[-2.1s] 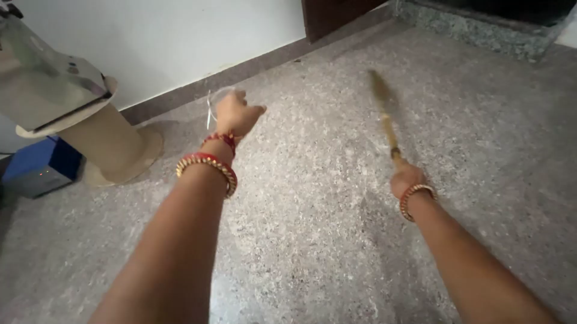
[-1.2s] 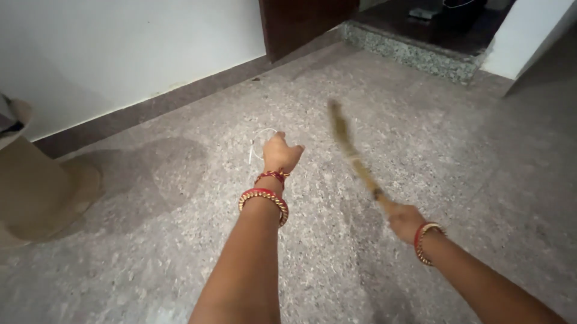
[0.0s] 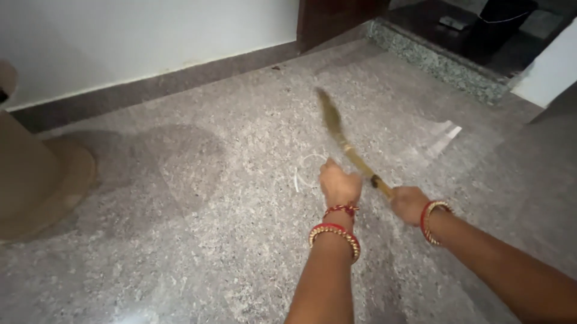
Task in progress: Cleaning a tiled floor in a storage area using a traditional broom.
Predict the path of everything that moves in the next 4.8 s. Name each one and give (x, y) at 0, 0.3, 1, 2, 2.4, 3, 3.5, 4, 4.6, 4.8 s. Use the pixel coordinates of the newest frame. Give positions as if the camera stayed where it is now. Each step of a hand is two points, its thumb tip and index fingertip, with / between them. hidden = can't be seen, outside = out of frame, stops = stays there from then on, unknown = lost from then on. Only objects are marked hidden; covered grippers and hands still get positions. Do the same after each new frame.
grass broom with yellow handle: (349, 150) (359, 118) (377, 123) (367, 135) (448, 135) (428, 137) (378, 120) (387, 105) (401, 112) (372, 109)
thin white wire loop: (305, 167) (283, 160) (272, 146) (310, 104) (336, 117) (326, 127) (316, 131) (309, 135) (285, 139) (290, 139)
left hand: (352, 174)/(331, 161) (328, 167)/(307, 154) (319, 155)/(293, 139) (352, 129)/(328, 107) (376, 137)/(355, 121) (369, 139)/(348, 125) (359, 138)/(342, 128) (350, 139)/(330, 128) (324, 148)/(303, 134) (327, 145)/(305, 132)
right hand: (391, 196)/(393, 204) (400, 175)/(401, 175) (388, 163)/(384, 165) (393, 179)/(379, 166) (443, 179)/(442, 162) (424, 180)/(421, 184) (396, 162)/(393, 163) (404, 143)/(403, 149) (407, 150)/(408, 153) (393, 150)/(387, 147)

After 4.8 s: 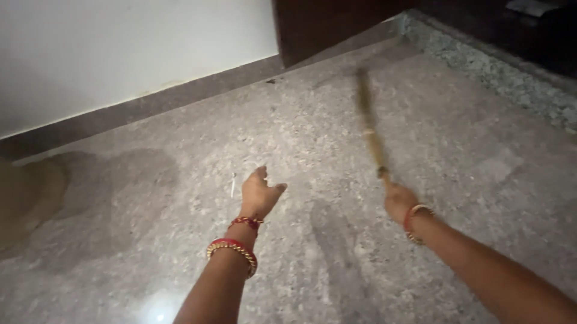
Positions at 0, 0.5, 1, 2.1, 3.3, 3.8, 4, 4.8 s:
grass broom with yellow handle: (371, 135) (415, 130) (403, 128) (356, 127) (351, 117) (288, 154) (280, 143) (269, 145)
thin white wire loop: (239, 176) (259, 144) (235, 137) (246, 140) (257, 156) (227, 151) (218, 155) (177, 183)
left hand: (285, 186)/(264, 168) (303, 167)/(282, 146) (285, 165)/(261, 140) (293, 162)/(273, 140) (302, 172)/(282, 155) (275, 165)/(254, 148) (267, 166)/(244, 150) (229, 189)/(204, 176)
right hand: (392, 191)/(388, 185) (420, 184)/(418, 174) (405, 179)/(404, 177) (403, 189)/(402, 188) (400, 179)/(398, 173) (347, 193)/(349, 209) (354, 192)/(349, 183) (326, 192)/(323, 181)

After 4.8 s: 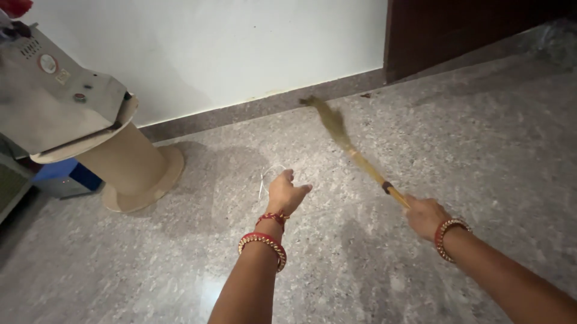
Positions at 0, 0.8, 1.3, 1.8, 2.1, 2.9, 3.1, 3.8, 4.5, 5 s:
grass broom with yellow handle: (352, 153) (313, 148) (302, 153) (270, 167) (282, 170) (281, 169) (267, 184) (274, 211) (253, 233) (370, 180)
thin white wire loop: (268, 175) (247, 185) (241, 189) (233, 192) (230, 194) (183, 222) (182, 234) (165, 251) outside (181, 314)
left hand: (310, 188)/(290, 172) (285, 196)/(266, 183) (278, 198)/(259, 186) (271, 200)/(253, 189) (268, 202)/(249, 190) (233, 225)/(210, 215) (234, 236)/(209, 227) (223, 249)/(194, 238) (203, 318)/(172, 306) (242, 303)/(213, 289)
right hand: (406, 209)/(404, 198) (370, 187)/(370, 185) (350, 195)/(350, 193) (326, 198)/(323, 195) (363, 199)/(362, 201) (329, 202)/(329, 201) (329, 212)/(330, 211) (338, 247)/(335, 245) (326, 265)/(326, 265) (389, 229)/(393, 229)

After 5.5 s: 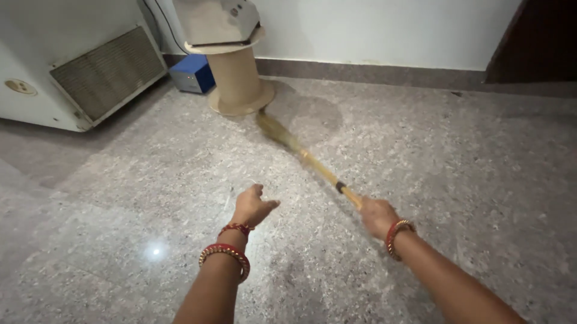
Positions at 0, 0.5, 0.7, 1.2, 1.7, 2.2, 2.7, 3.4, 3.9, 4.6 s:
grass broom with yellow handle: (307, 157) (369, 161) (331, 166) (409, 162) (421, 158) (310, 180) (349, 160) (319, 158) (279, 148) (262, 166)
thin white wire loop: (234, 189) (246, 186) (253, 183) (254, 182) (274, 176) (257, 182) (218, 187) (152, 160) (144, 191) (160, 200)
left hand: (277, 203)/(260, 187) (288, 201)/(271, 183) (294, 199)/(276, 180) (294, 200)/(277, 182) (313, 198)/(296, 178) (299, 200)/(281, 182) (261, 204)/(242, 188) (201, 185)/(184, 165) (194, 198)/(178, 185) (203, 205)/(190, 195)
right hand: (360, 206)/(364, 210) (399, 220)/(396, 221) (373, 225)/(372, 223) (420, 221)/(419, 224) (434, 222)/(435, 225) (357, 240)/(357, 239) (376, 216)/(377, 218) (355, 206)/(356, 209) (314, 194)/(317, 194) (289, 218)/(291, 222)

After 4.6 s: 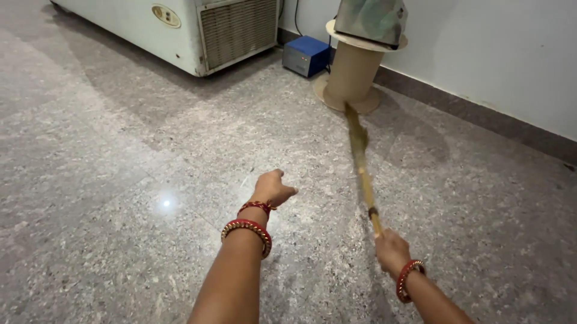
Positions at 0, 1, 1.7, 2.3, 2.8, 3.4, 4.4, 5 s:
grass broom with yellow handle: (363, 173) (339, 179) (353, 188) (349, 182) (273, 162) (262, 176) (217, 168) (260, 180)
thin white wire loop: (254, 171) (268, 174) (281, 175) (256, 171) (228, 176) (220, 174) (202, 167) (209, 171)
left hand: (296, 191)/(280, 176) (308, 194)/(294, 178) (321, 197)/(307, 183) (297, 188)/(285, 183) (271, 192)/(257, 184) (267, 183)/(249, 178) (241, 179)/(234, 173) (251, 180)/(243, 175)
right hand: (378, 235)/(377, 238) (356, 252)/(354, 251) (364, 257)/(367, 247) (359, 246)/(359, 248) (303, 229)/(304, 227) (290, 240)/(289, 234) (270, 232)/(270, 231) (293, 240)/(291, 227)

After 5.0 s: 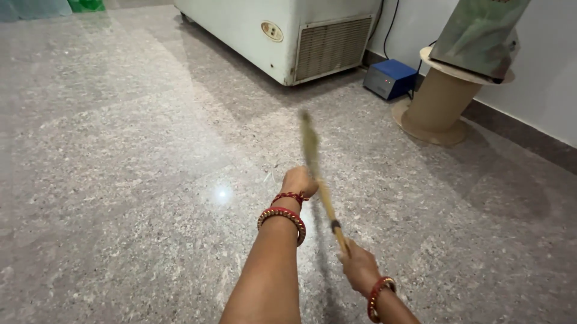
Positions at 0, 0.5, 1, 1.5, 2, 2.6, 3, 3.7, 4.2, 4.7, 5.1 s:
grass broom with yellow handle: (322, 186) (355, 184) (381, 185) (320, 169) (261, 176) (243, 186) (292, 164) (274, 154) (270, 157) (174, 157) (131, 185)
thin white wire loop: (279, 167) (271, 163) (278, 161) (261, 157) (182, 145) (194, 160) (197, 160) (206, 174) (150, 185) (118, 197) (98, 213)
left hand: (314, 184)/(307, 178) (301, 179)/(298, 174) (308, 180)/(304, 175) (297, 174)/(291, 173) (225, 167)/(214, 165) (237, 172)/(232, 169) (242, 169)/(235, 167) (253, 175)/(240, 169) (199, 186)/(189, 179) (171, 194)/(161, 189) (148, 198)/(140, 194)
right hand: (343, 253)/(343, 240) (361, 251)/(360, 253) (373, 248)/(375, 251) (338, 232)/(337, 230) (278, 236)/(279, 240) (266, 248)/(267, 241) (298, 216)/(301, 223) (291, 204)/(296, 211) (274, 211)/(280, 220) (208, 214)/(211, 214) (168, 276)/(175, 262)

